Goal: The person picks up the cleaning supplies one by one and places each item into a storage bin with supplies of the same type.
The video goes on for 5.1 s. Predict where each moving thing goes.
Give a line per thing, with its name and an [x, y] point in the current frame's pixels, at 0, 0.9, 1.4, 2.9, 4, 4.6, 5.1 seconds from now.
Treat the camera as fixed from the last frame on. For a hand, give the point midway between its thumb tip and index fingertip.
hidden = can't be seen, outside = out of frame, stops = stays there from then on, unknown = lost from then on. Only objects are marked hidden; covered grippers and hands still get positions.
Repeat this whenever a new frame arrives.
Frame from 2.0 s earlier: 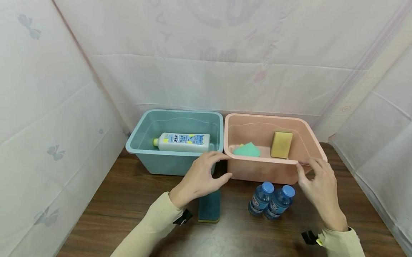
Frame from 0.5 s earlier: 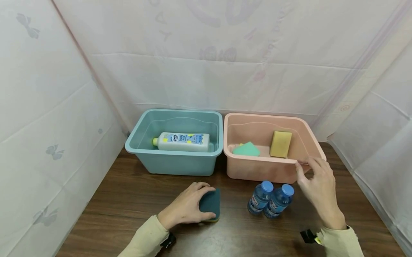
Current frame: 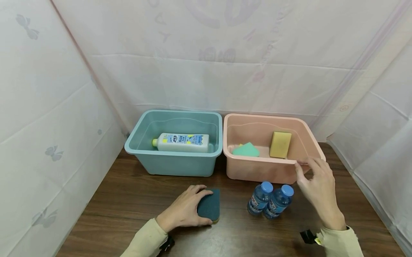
dark teal and yellow scouring sponge: [209, 205] [208, 204] [208, 201] [212, 190] [222, 182] [226, 168] [227, 160]
left hand: [208, 207] [207, 206] [207, 202] [211, 192] [219, 184] [224, 171] [225, 162]

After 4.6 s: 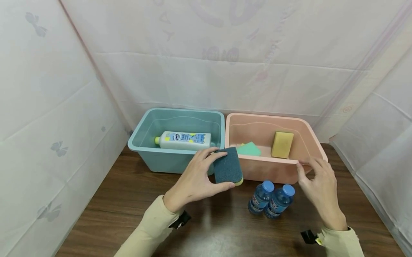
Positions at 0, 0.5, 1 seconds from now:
dark teal and yellow scouring sponge: [228, 166] [229, 158] [234, 149]
left hand: [225, 170] [227, 161] [231, 152]

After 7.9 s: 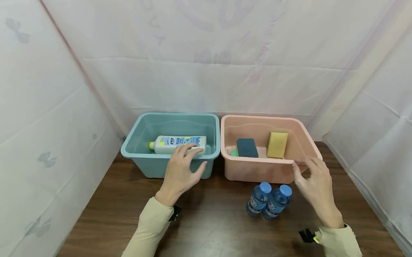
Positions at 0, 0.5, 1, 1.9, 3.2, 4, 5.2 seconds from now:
left hand: [198, 157] [170, 154] [152, 152] [147, 155] stops
right hand: [289, 164] [291, 165] [291, 164] [284, 176] [275, 190] [276, 189] [281, 188]

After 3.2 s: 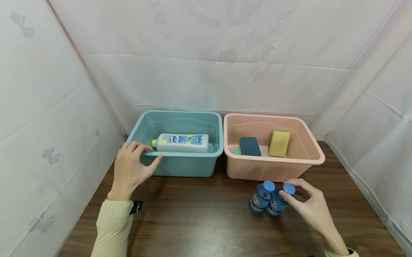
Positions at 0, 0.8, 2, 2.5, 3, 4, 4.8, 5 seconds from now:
small blue bottle with blue cap: [279, 201] [280, 201] [283, 201] [281, 201] [279, 203] [274, 209] [266, 207] [265, 206]
right hand: [278, 188] [279, 187] [284, 186] [282, 187] [279, 190] [275, 196] [268, 194] [266, 193]

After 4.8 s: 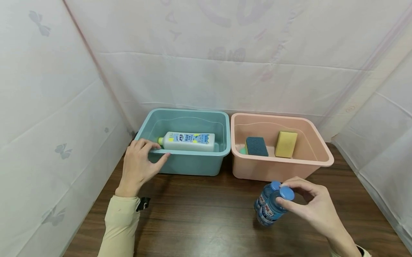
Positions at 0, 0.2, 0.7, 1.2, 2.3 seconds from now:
small blue bottle with blue cap: [274, 207] [272, 206] [267, 201] [263, 196] [248, 180]
right hand: [276, 195] [273, 193] [268, 189] [263, 182] [247, 165]

